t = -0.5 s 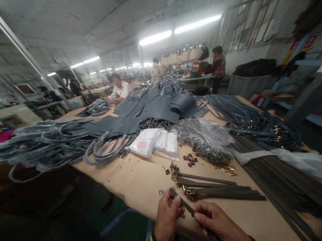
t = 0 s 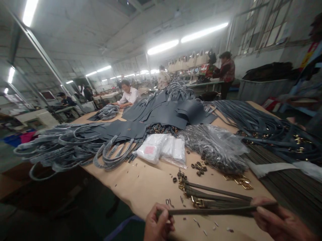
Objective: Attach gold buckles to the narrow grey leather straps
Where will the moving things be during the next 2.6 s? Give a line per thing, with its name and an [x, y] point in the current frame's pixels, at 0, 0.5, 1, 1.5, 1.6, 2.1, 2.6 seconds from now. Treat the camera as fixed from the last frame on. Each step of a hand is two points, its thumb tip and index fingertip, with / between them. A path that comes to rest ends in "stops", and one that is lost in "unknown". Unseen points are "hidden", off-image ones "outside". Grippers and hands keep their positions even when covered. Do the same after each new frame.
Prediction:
narrow grey leather strap: [216, 211] [200, 230] outside [207, 239] [207, 238] outside [208, 234]
left hand: [171, 211]/[169, 217] [196, 218]/[194, 229] [199, 217]/[196, 222] [197, 227]/[203, 232] [201, 232]/[205, 238] [191, 213]/[194, 220] [191, 211]/[194, 218]
right hand: [257, 203]/[255, 197] [199, 235]/[205, 240] [205, 237]/[206, 240] [201, 231]/[202, 235] [200, 229]/[202, 234] [202, 230]/[206, 240] [202, 231]/[202, 237]

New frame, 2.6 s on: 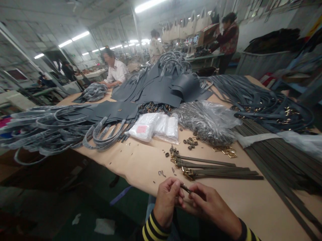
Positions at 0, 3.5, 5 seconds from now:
narrow grey leather strap: [193, 195] [234, 156] hidden
left hand: [180, 180]/[182, 185] [217, 145]/[217, 146] unknown
right hand: [189, 194]/[188, 198] [237, 162]/[230, 162] unknown

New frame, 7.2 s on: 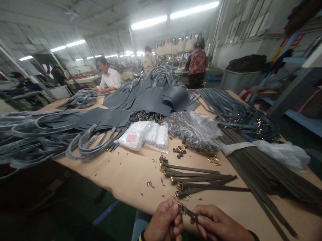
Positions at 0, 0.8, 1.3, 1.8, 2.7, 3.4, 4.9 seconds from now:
narrow grey leather strap: [193, 216] [189, 226] [187, 221] [185, 215] [182, 210] [188, 200] [186, 210]
gold buckle: [182, 208] [192, 227] [189, 221] [186, 215] [187, 215] [191, 204] hidden
left hand: [179, 203]/[178, 211] [187, 225]/[185, 228] unknown
right hand: [195, 218]/[195, 229] [199, 227]/outside unknown

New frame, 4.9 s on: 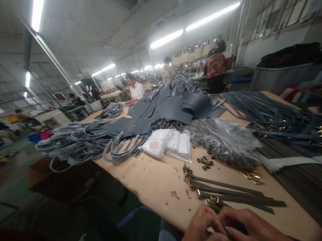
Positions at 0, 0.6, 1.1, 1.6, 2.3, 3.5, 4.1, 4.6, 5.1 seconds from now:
narrow grey leather strap: [219, 226] [222, 225] [225, 221] [285, 240] outside [232, 225] [215, 191] [218, 192] [241, 204]
gold buckle: hidden [222, 226] [225, 223] [282, 238] outside [227, 227] hidden hidden [215, 214]
small grey leather keeper loop: hidden hidden hidden hidden hidden hidden [203, 164] [225, 172] [229, 216]
left hand: outside/[221, 238] [220, 225]/[215, 227] [227, 221]/[220, 225] [286, 239]/[274, 233] outside [227, 224]/[222, 224] [204, 190]/[205, 204] [203, 193]/[203, 207] [214, 207]/[214, 226]
right hand: [222, 225]/[222, 234] [221, 224]/[220, 227] [228, 220]/[230, 223] outside outside [231, 224]/[235, 232] [204, 165]/[206, 168] [222, 174]/[228, 177] [231, 221]/[236, 229]

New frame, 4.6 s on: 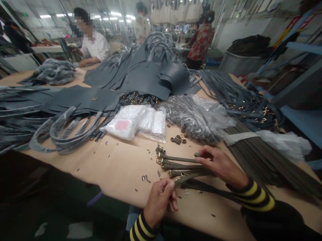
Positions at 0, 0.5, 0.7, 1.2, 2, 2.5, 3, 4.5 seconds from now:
narrow grey leather strap: [190, 177] [210, 186] [211, 185] [211, 186] [210, 182] [206, 182] [204, 176] [191, 205]
gold buckle: hidden [186, 201] [190, 206] [196, 213] [194, 208] [193, 210] [189, 210] [188, 208]
small grey leather keeper loop: [197, 155] [199, 201] [196, 198] [198, 210] hidden hidden hidden hidden
left hand: [175, 181]/[174, 194] [186, 195]/[184, 213] [189, 200]/[189, 215] [197, 209]/[200, 213] [197, 214]/[196, 195] [192, 213]/[197, 212] [190, 215]/[192, 210] [183, 209]/[183, 218]
right hand: [195, 158]/[200, 159] [201, 206]/[204, 212] [199, 206]/[196, 198] [201, 214]/[198, 213] [197, 209]/[200, 209] [198, 205]/[203, 214] [198, 205]/[196, 209] [192, 202]/[195, 211]

